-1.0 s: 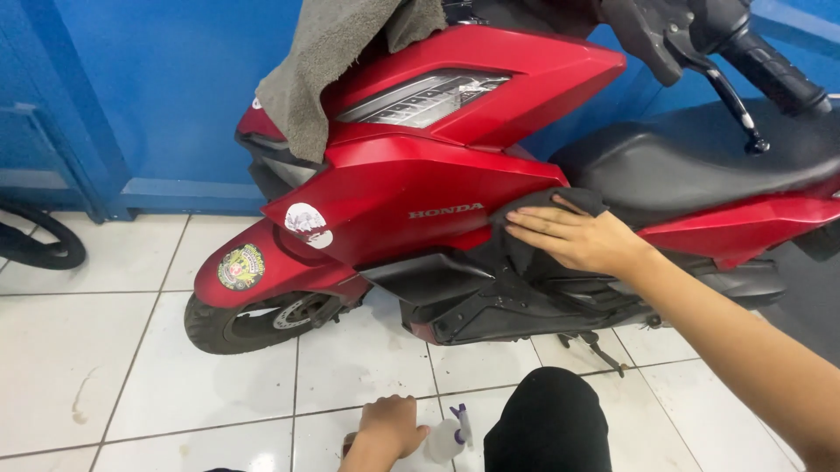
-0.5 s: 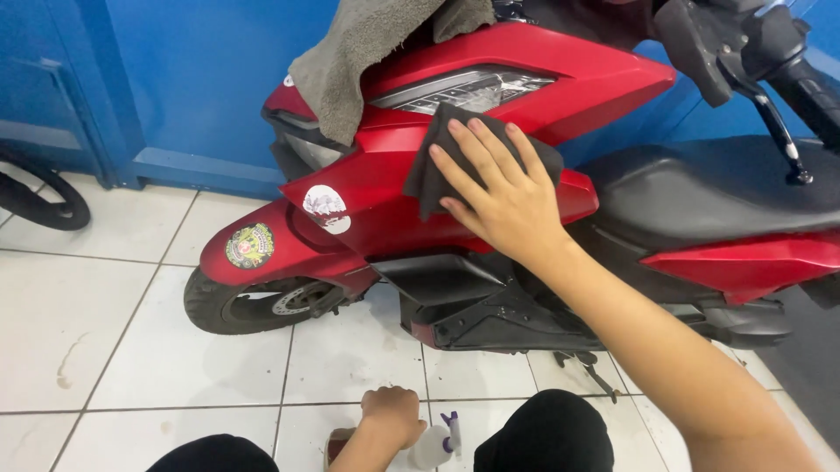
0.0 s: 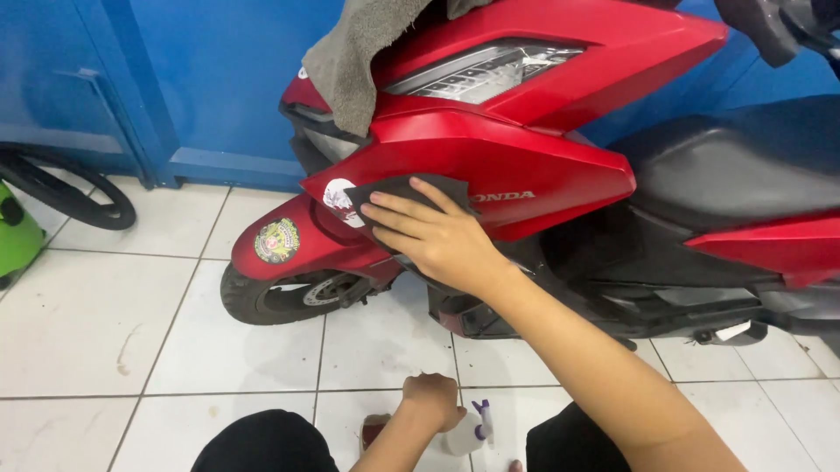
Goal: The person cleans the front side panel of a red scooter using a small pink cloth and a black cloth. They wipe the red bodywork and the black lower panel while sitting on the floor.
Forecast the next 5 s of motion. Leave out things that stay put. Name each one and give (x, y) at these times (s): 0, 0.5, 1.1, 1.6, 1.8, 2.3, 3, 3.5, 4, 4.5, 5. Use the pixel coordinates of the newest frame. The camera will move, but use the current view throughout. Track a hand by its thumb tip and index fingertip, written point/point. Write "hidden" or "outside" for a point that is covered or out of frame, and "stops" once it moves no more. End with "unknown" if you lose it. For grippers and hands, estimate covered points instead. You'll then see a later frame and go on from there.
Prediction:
black cloth: (409, 210) (413, 217) (460, 163) (396, 209) (437, 181) (444, 158) (468, 143) (451, 148) (497, 145) (529, 157) (440, 155)
left hand: (465, 407)/(444, 402) (446, 404)/(425, 403) (447, 408)/(426, 394) (428, 406)/(413, 401) (420, 413)/(417, 398) (425, 417)/(421, 398) (435, 401)/(414, 388) (420, 423)/(408, 406) (301, 471)/(251, 423) (289, 430)/(256, 409) (286, 437)/(247, 409)
right hand: (411, 218)/(378, 222) (415, 222)/(380, 221) (436, 200)/(403, 167) (408, 229)/(363, 216) (426, 196)/(394, 181) (427, 203)/(388, 174) (438, 171)/(425, 138) (444, 171)/(404, 156) (464, 187)/(440, 142) (489, 182)/(488, 131) (417, 181)/(394, 144)

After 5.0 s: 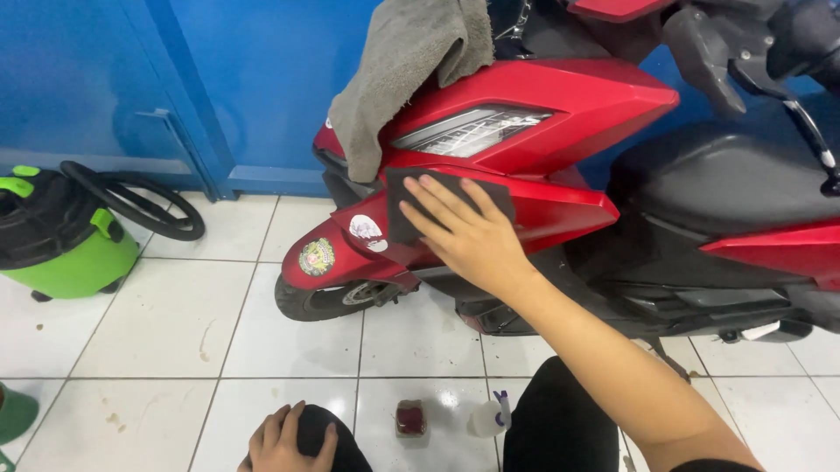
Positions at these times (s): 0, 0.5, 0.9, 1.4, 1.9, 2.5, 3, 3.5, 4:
black cloth: (446, 207) (539, 205) (411, 244) (403, 273) (423, 283) (440, 282) (521, 278) (533, 285) (501, 297)
right hand: (428, 228)/(407, 203) (504, 227)/(537, 197) (409, 269)/(378, 246) (420, 291)/(388, 277) (436, 299)/(405, 283) (451, 293)/(425, 280) (504, 292)/(526, 264) (549, 283)/(558, 285) (555, 286)/(505, 260)

